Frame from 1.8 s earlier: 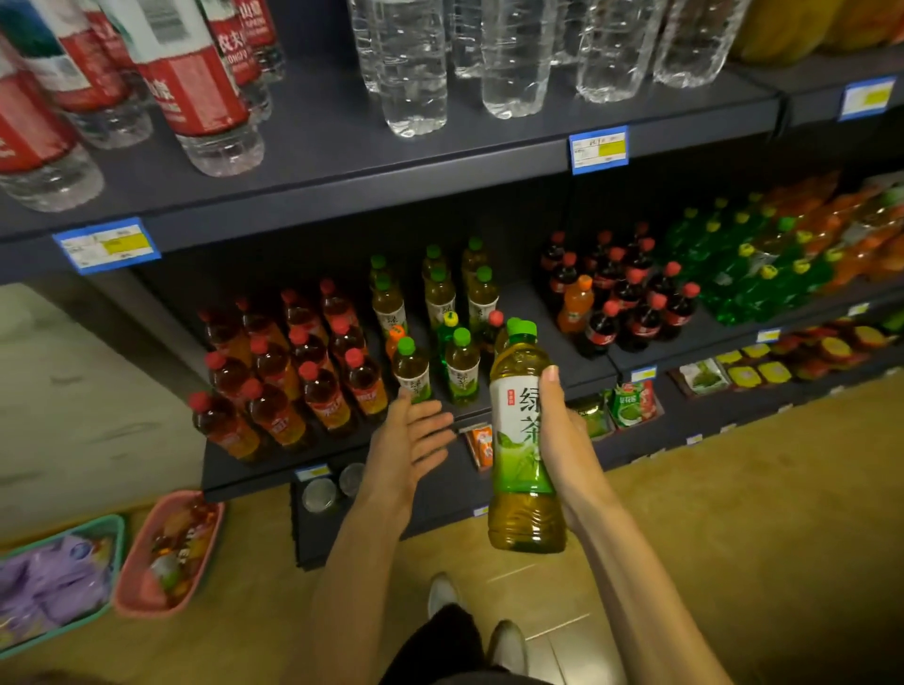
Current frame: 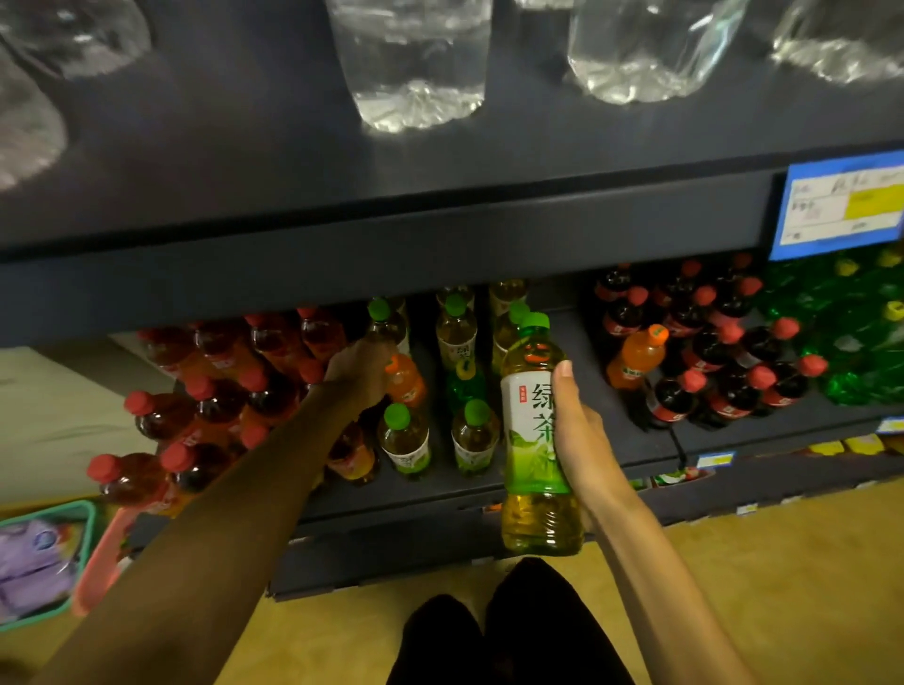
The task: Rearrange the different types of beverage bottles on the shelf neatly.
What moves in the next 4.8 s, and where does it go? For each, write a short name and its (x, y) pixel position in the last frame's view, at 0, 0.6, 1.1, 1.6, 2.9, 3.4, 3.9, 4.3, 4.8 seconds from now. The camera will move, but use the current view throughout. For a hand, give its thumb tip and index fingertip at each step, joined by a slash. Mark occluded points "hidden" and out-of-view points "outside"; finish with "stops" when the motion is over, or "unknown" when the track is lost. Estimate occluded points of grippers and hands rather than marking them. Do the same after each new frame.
green tea bottle: (537, 435) (492, 461) (465, 500) (472, 406) (397, 375) stops
small orange soda bottle: hidden hidden (283, 544) (278, 554) (347, 498) (335, 496) (442, 514) (669, 637) outside
right hand: (560, 364)/(523, 397) (514, 376)/(467, 412) (463, 426)/(431, 450) (457, 315)/(445, 350) (382, 394)/(400, 356) (387, 379)/(418, 341) (585, 398)/(583, 388) outside outside

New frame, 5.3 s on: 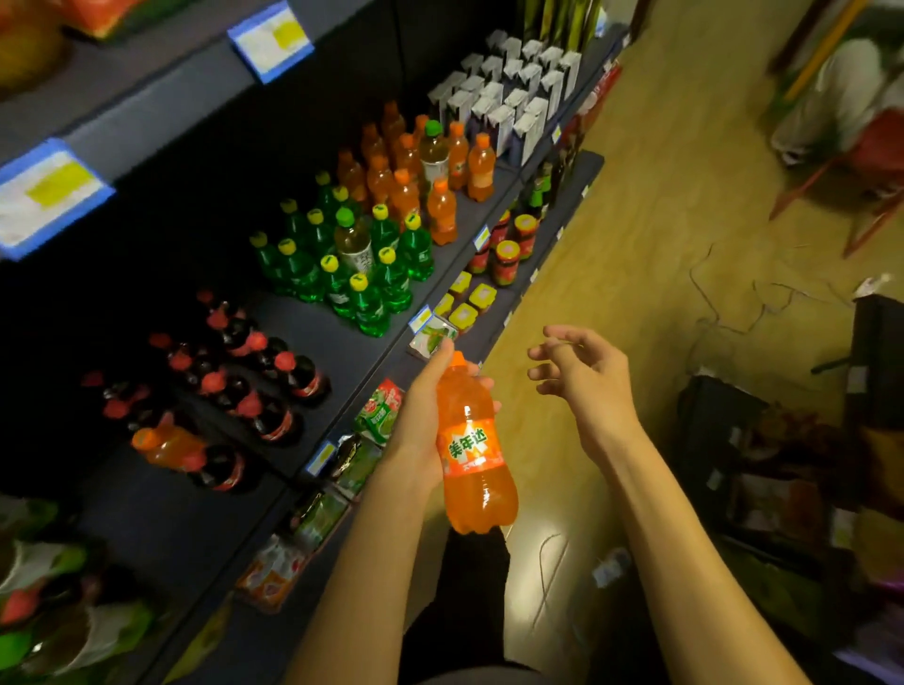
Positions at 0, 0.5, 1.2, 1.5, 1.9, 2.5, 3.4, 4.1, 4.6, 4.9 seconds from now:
small orange soda bottle: (470, 446) (525, 261) (578, 184) (532, 155) (474, 159) (468, 181) stops
green tea bottle: (434, 155) (434, 155) (434, 155) (434, 155) (434, 155) (434, 155) (435, 156) (434, 139) (473, 75) (506, 86)
left hand: (458, 341)/(481, 378) (523, 176)/(533, 205) (548, 119)/(540, 162) (519, 118)/(521, 123) (477, 139)/(458, 143) (475, 164)/(452, 154) (460, 159)/(459, 145) (450, 173)/(446, 156) (476, 147)/(473, 134) (497, 153)/(494, 147)
right hand: (552, 342)/(543, 332) (575, 199)/(568, 193) (598, 123)/(589, 120) (553, 119)/(544, 120) (523, 115)/(515, 114) (507, 104)/(503, 101) (446, 142)/(431, 124) (442, 137)/(426, 119) (461, 16)/(452, 27) (482, 33)/(491, 60)

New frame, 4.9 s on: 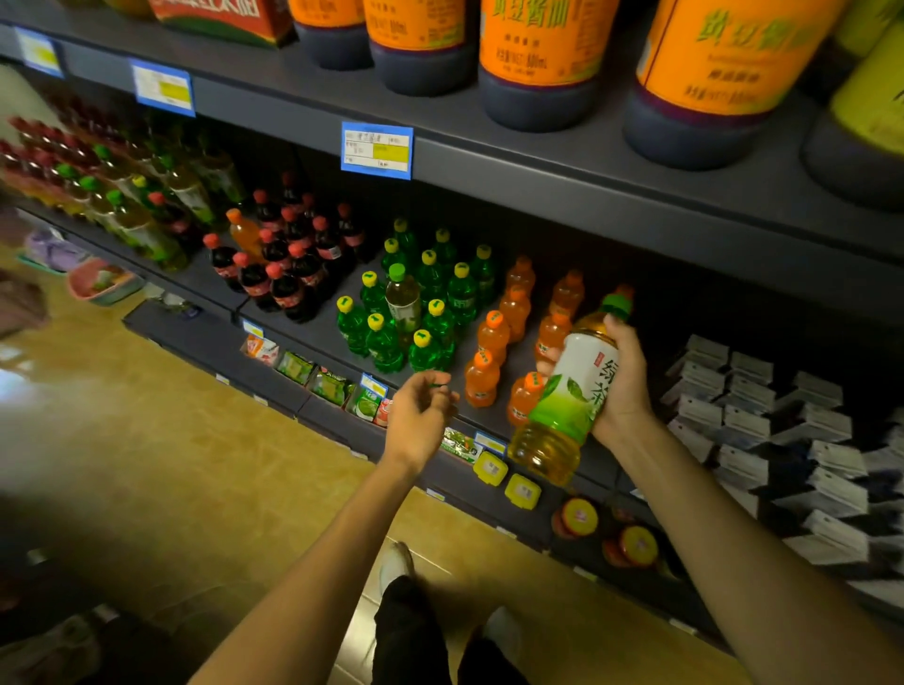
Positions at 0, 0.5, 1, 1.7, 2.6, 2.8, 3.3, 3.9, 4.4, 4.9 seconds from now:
green tea bottle: (575, 388) (529, 412) (438, 377) (251, 312) (231, 237) (211, 232) (198, 249) (166, 233) (125, 224) (144, 285)
small orange soda bottle: (246, 234) (246, 234) (246, 234) (246, 234) (246, 234) (246, 234) (246, 236) (165, 197) (128, 237) (170, 278)
left hand: (438, 388)/(449, 383) (398, 396)/(409, 394) (316, 353)/(325, 350) (150, 314)/(155, 307) (174, 218)/(172, 210) (182, 216)/(180, 207) (230, 214)/(236, 212) (156, 165)/(144, 169) (128, 182)/(132, 199) (192, 231)/(175, 241)
right hand: (598, 320)/(561, 345) (532, 336)/(508, 369) (450, 308)/(421, 336) (233, 240)/(225, 273) (224, 178)/(215, 204) (213, 178)/(201, 198) (197, 199)/(202, 219) (175, 182)/(160, 200) (133, 167)/(121, 188) (171, 234)/(145, 247)

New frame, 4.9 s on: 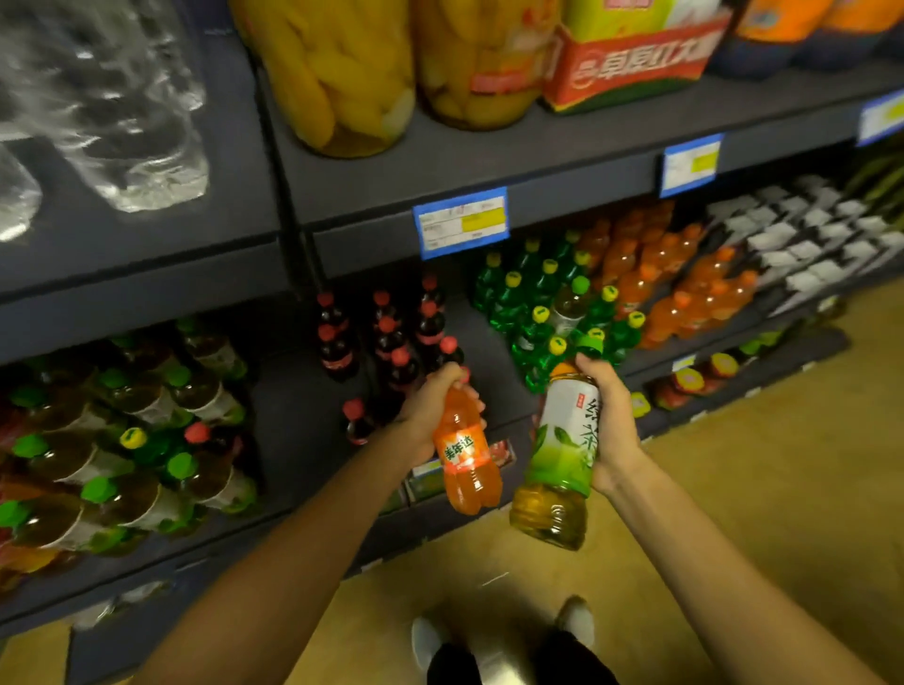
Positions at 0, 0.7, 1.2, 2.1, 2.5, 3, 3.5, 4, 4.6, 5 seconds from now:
green tea bottle: (564, 441) (844, 431) (860, 355) (821, 273) (822, 280) (824, 283) (851, 260) (820, 298) (642, 527) (510, 548)
small orange soda bottle: (465, 448) (683, 427) (725, 358) (724, 231) (702, 256) (692, 274) (692, 272) (692, 272) hidden hidden
left hand: (467, 375)/(474, 396) (716, 353)/(705, 374) (746, 296)/(735, 305) (744, 192)/(708, 186) (716, 237)/(701, 241) (699, 264)/(689, 266) (711, 255)/(708, 251) (659, 336)/(665, 339) (473, 605)/(490, 610) (357, 638)/(360, 634)
right hand: (568, 361)/(550, 399) (849, 354)/(830, 380) (859, 294)/(853, 314) (818, 222)/(798, 248) (817, 232)/(795, 252) (818, 241)/(811, 257) (835, 211)/(825, 233) (789, 242)/(775, 281) (560, 472)/(609, 520) (425, 500)/(474, 549)

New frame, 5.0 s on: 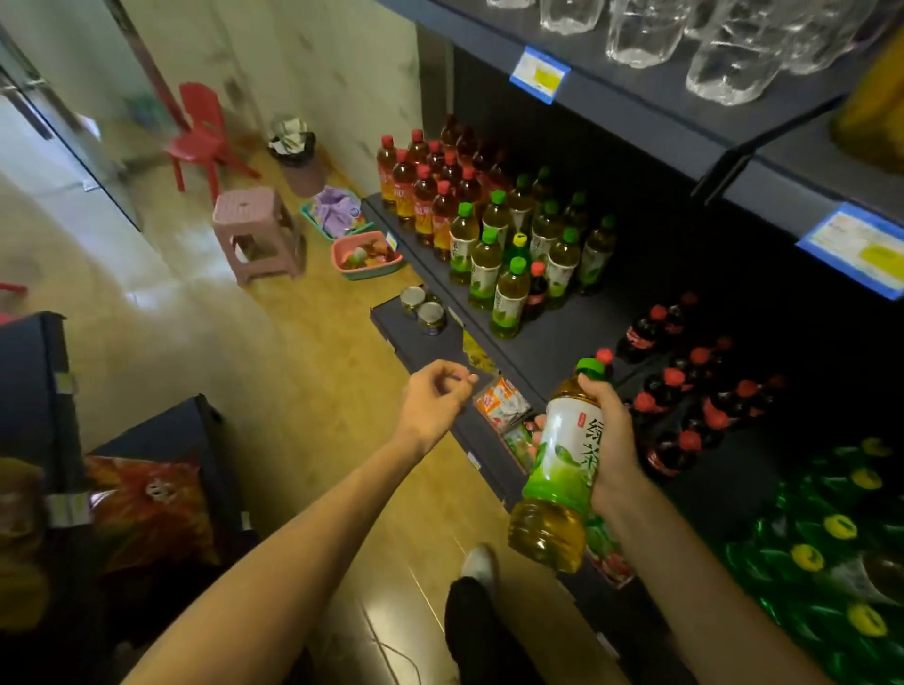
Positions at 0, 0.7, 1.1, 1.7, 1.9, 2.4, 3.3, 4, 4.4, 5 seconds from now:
green tea bottle: (564, 463) (559, 324) (546, 308) (543, 327) (547, 323) (547, 286) (515, 280) (571, 257) (563, 268) (541, 276)
small cola bottle with red cap: (535, 288) (535, 288) (535, 288) (538, 285) (539, 275) (548, 233) (514, 219) (463, 236) (449, 237) (445, 245)
left hand: (465, 382)/(467, 384) (510, 241)/(506, 243) (549, 235)/(540, 236) (542, 272)/(543, 264) (551, 263)/(542, 253) (559, 208)/(561, 203) (532, 139)/(541, 154) (491, 166)/(490, 191) (471, 168)/(474, 194) (464, 179)/(465, 204)
right hand: (572, 381)/(555, 422) (581, 260)/(554, 280) (579, 255)/(551, 269) (574, 282)/(550, 295) (581, 276)/(554, 288) (588, 226)/(556, 242) (554, 221)/(523, 236) (563, 214)/(603, 218) (542, 251)/(573, 249) (517, 264)/(549, 259)

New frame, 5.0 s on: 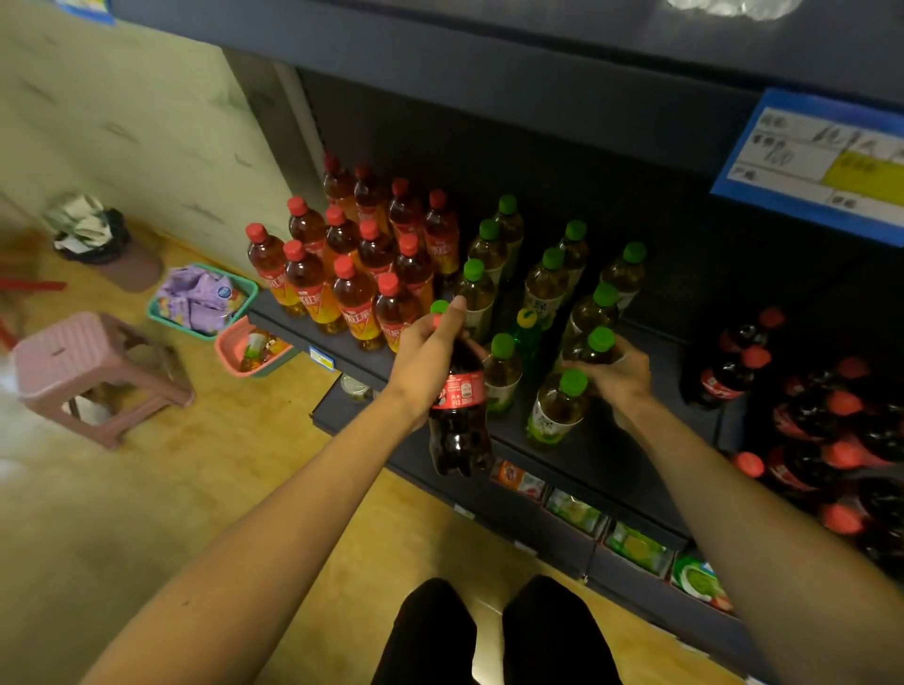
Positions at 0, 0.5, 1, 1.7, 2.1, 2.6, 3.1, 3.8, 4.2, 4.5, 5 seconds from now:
small cola bottle with red cap: (459, 401) (474, 397) (543, 416) (771, 547) (897, 585) outside (847, 396) (777, 439) (792, 446) (862, 460) hidden
left hand: (462, 301)/(472, 335) (475, 296)/(486, 333) (579, 316)/(575, 341) (798, 400)/(786, 457) (875, 453)/(842, 472) (881, 399)/(867, 426) (823, 357)/(797, 355) (769, 417)/(758, 404) (775, 421)/(753, 392) (731, 412)/(735, 405) (536, 389)/(560, 388)
right hand: (557, 367)/(587, 337) (581, 359)/(600, 333) (717, 400)/(719, 382) outside outside outside outside outside outside outside (772, 435)/(766, 423)

